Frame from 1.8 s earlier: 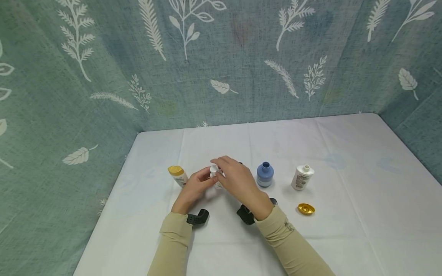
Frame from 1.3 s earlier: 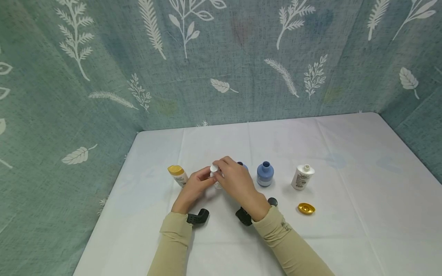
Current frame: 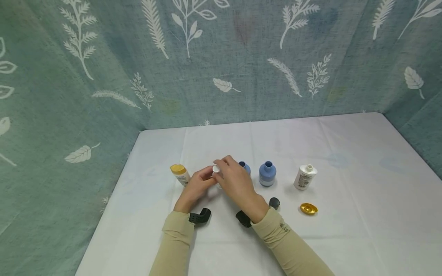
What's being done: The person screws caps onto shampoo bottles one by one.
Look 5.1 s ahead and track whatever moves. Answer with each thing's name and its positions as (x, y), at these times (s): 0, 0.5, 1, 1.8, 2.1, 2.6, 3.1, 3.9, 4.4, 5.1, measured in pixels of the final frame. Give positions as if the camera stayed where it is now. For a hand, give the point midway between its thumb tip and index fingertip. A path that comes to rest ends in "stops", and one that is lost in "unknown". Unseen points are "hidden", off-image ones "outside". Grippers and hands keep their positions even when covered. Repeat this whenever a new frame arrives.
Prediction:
black bottle cap: hidden hidden (248, 209) (248, 209) (248, 209) (248, 209) (249, 205) (251, 198) (250, 189) (245, 171)
left hand: (213, 174) (212, 168) (202, 152) (229, 154) (236, 158) (235, 161) (236, 165) stops
right hand: (206, 168) (206, 164) (214, 158) (235, 179) (238, 191) (237, 208) (237, 208) (240, 194) (240, 186) (236, 168)

